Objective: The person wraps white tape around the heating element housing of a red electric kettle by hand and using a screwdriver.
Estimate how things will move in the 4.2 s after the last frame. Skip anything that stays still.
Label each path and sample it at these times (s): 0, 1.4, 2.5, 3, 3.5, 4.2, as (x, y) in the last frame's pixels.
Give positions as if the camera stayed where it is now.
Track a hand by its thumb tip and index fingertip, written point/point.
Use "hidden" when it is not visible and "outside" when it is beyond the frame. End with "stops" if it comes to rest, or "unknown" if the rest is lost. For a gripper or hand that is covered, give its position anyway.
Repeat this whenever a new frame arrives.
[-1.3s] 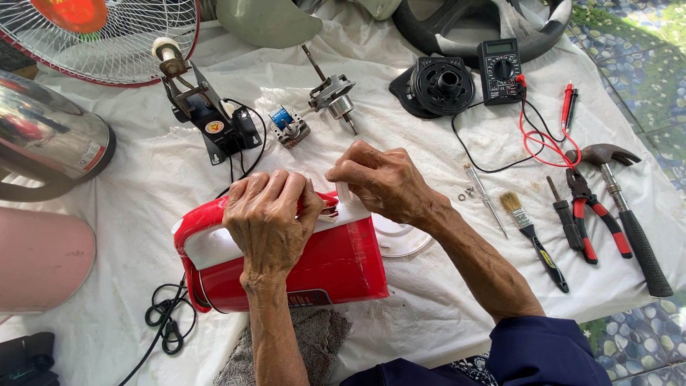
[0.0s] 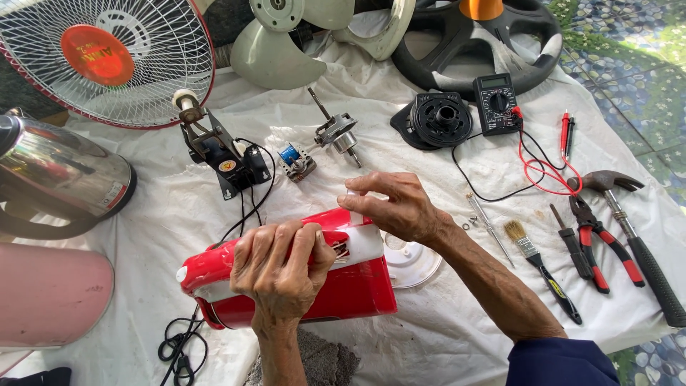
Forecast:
red electric kettle: (295, 273) (302, 275) (299, 295) (301, 289) (301, 283) (298, 284)
white tape roll: (355, 206) (361, 213) (343, 239) (342, 225) (340, 217) (335, 206)
left hand: (308, 228)/(316, 236) (328, 265)/(326, 279) (351, 260)/(327, 234) (345, 247)/(333, 222) (348, 243)/(331, 223) (350, 229)/(332, 218)
right hand: (359, 202)/(344, 202) (357, 211)/(349, 206) (347, 225)/(334, 226) (350, 215)/(331, 216) (354, 213)/(335, 219) (351, 217)/(340, 211)

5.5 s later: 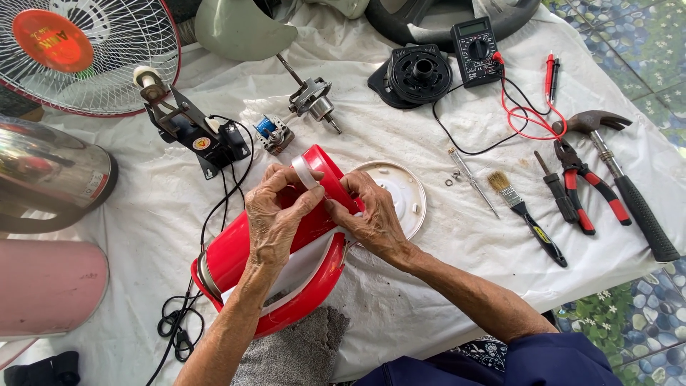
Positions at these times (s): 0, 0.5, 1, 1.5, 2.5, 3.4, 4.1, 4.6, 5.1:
red electric kettle: (279, 244) (286, 241) (307, 240) (305, 240) (306, 235) (285, 261) (275, 258) stops
white tape roll: (305, 173) (307, 173) (289, 182) (286, 183) (286, 181) (301, 190) (302, 188) stops
clear tester screwdriver: (473, 181) (473, 181) (473, 181) (473, 181) (473, 181) (451, 170) (371, 246) (356, 252) (353, 257)
black-handled screwdriver: (555, 188) (555, 188) (555, 188) (548, 190) (545, 190) (551, 205) stops
left hand: (326, 187)/(318, 178) (321, 181)/(315, 173) (310, 198)/(296, 176) (305, 198)/(285, 180) (308, 195)/(287, 179) (320, 204)/(305, 196) stops
right hand: (331, 192)/(342, 194) (326, 204)/(334, 192) (444, 187)/(446, 181) (553, 199)/(559, 190) (526, 211)/(531, 211) (456, 173)/(462, 155) (379, 258)/(371, 254) (368, 273)/(360, 268) (377, 300)/(356, 280)

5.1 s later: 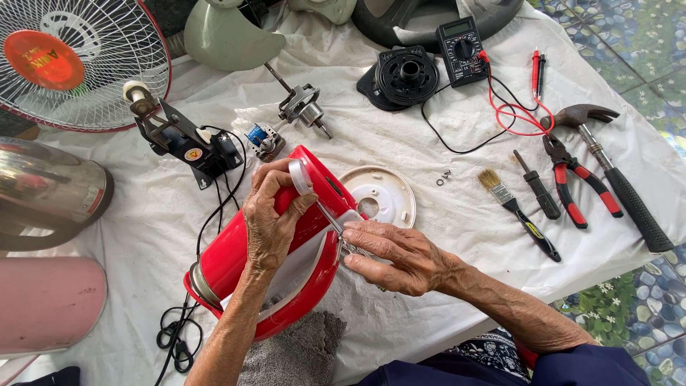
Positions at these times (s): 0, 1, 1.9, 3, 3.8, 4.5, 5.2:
red electric kettle: (270, 244) (264, 234) (271, 234) (256, 243) (253, 246) stops
white tape roll: (300, 177) (286, 158) (282, 150) (280, 151) (293, 154) stops
clear tester screwdriver: (345, 238) (352, 207) (358, 175) (346, 189) (351, 175) (352, 188) (349, 194)
left hand: (314, 191)/(303, 184) (302, 169)/(290, 166) (298, 158)/(289, 156) (295, 157)/(287, 159) (306, 163)/(296, 168) stops
right hand: (369, 277)/(349, 260) (369, 229)/(357, 225) (340, 183)/(341, 182) (334, 186)/(308, 167) (333, 161)/(326, 161) (340, 187)/(324, 167) (334, 186)/(308, 163)

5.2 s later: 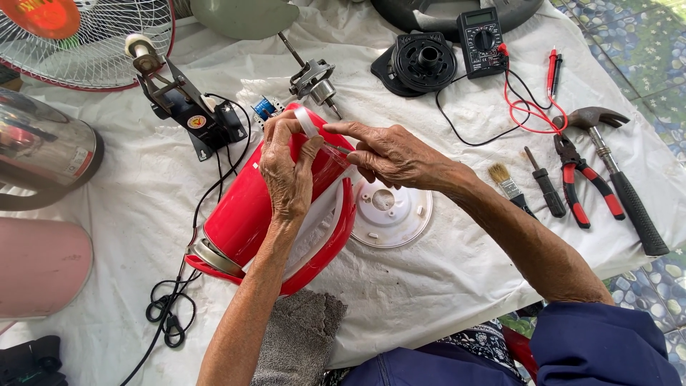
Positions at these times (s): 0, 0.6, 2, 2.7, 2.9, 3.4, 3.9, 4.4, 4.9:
red electric kettle: (270, 199) (268, 200) (270, 196) (264, 210) (270, 214) stops
white tape roll: (305, 122) (304, 122) (280, 115) (339, 132) (360, 150) (385, 165) (386, 157) (371, 158) (369, 160)
clear tester screwdriver: (367, 163) hidden (434, 190) (434, 190) (434, 190) (434, 190) (434, 190) hidden hidden
left hand: (319, 132)/(310, 134) (319, 134)/(310, 134) (291, 125)/(291, 124) (321, 143)/(335, 125) (334, 156)/(359, 151) (348, 156)/(390, 168) (387, 185)/(384, 162) (384, 172)/(374, 169) (378, 174)/(371, 173)
right hand: (349, 156)/(323, 131) (376, 131)/(373, 120) (317, 145)/(319, 136) (316, 140)/(313, 98) (345, 141)/(333, 110) (379, 157)/(368, 139) (385, 141)/(373, 135) (377, 171)/(380, 149) (376, 147)/(380, 146)

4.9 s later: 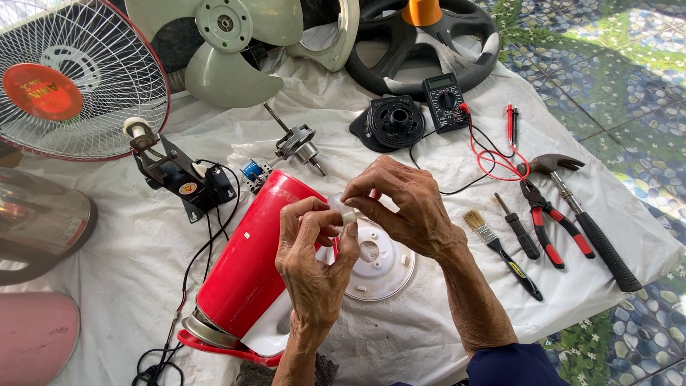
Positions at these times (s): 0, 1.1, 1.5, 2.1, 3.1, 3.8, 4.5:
white tape roll: (342, 210) (334, 216) (329, 214) (328, 214) (328, 214) (315, 206) (342, 170)
left hand: (351, 222)/(345, 221) (334, 232)/(332, 226) (335, 228)/(329, 224) (336, 228)/(329, 224) (333, 231)/(335, 223) (324, 217)/(318, 215) (333, 226)/(320, 193)
right hand: (347, 198)/(350, 198) (363, 181)/(343, 201) (344, 200)/(341, 199) (343, 199)/(340, 199) (341, 199)/(342, 197) (334, 208)/(320, 202) (351, 192)/(349, 179)

